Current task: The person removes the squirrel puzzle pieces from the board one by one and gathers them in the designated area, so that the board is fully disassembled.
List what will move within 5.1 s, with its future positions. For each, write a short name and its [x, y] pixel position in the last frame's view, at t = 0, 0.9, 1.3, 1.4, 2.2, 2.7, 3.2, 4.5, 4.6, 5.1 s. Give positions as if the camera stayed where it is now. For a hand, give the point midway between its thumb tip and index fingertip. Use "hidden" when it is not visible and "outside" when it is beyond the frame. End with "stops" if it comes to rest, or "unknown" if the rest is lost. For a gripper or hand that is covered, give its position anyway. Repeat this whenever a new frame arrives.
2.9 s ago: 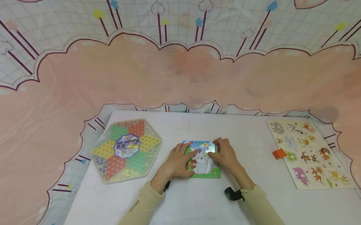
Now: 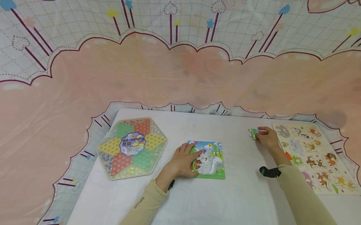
right hand: [253, 131] [251, 133] [248, 131] [246, 131] [214, 144] [209, 150] [211, 155] [214, 158] stops

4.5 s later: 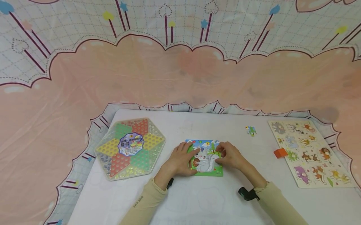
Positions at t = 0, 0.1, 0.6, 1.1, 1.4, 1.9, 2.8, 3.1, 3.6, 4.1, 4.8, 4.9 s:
puzzle piece with squirrel tail top: [214, 154] [214, 154] [213, 154] [213, 154] [213, 154] [213, 155] [214, 151] [223, 148] [239, 142] [251, 140] stops
right hand: [212, 156] [212, 156] [211, 154] [210, 154] [210, 154] [209, 156] [212, 152] [221, 146] [238, 140] [251, 138] stops

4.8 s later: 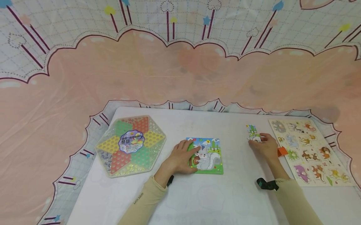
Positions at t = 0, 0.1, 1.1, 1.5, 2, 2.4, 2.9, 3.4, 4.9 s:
right hand: [250, 138] [250, 139] [250, 138] [236, 141] [219, 150] [212, 158] [210, 163] [210, 163] [216, 156]

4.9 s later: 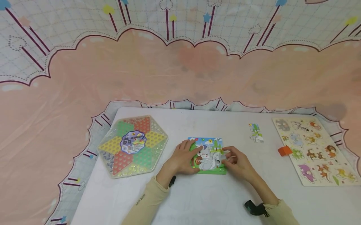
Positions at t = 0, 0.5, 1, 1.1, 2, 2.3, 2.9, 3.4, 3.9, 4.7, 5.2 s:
puzzle piece with tail base and grass: [219, 159] [236, 155] [256, 149] [259, 149] [263, 148] stops
right hand: [219, 156] [235, 152] [254, 147] [257, 147] [257, 148] [257, 149] [257, 149] [256, 148] [257, 148] [230, 143] [206, 147]

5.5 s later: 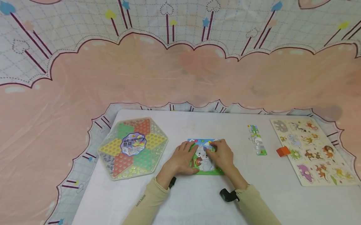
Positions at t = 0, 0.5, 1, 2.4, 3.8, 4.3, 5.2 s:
puzzle piece with sky and squirrel ears: [205, 144] [206, 145] [208, 145] [216, 140] [220, 143] [223, 139] [238, 131]
right hand: [204, 148] [203, 146] [203, 146] [216, 141] [217, 146] [223, 142] [234, 136]

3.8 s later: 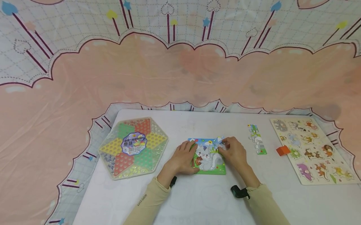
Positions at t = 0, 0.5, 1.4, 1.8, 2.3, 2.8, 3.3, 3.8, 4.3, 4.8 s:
puzzle piece with sky and squirrel ears: [220, 142] [224, 138] [238, 130] [239, 130] [239, 130] [240, 129] stops
right hand: [217, 146] [223, 141] [234, 135] [231, 139] [230, 139] [230, 137] [230, 135] [231, 134] [229, 135] [205, 150]

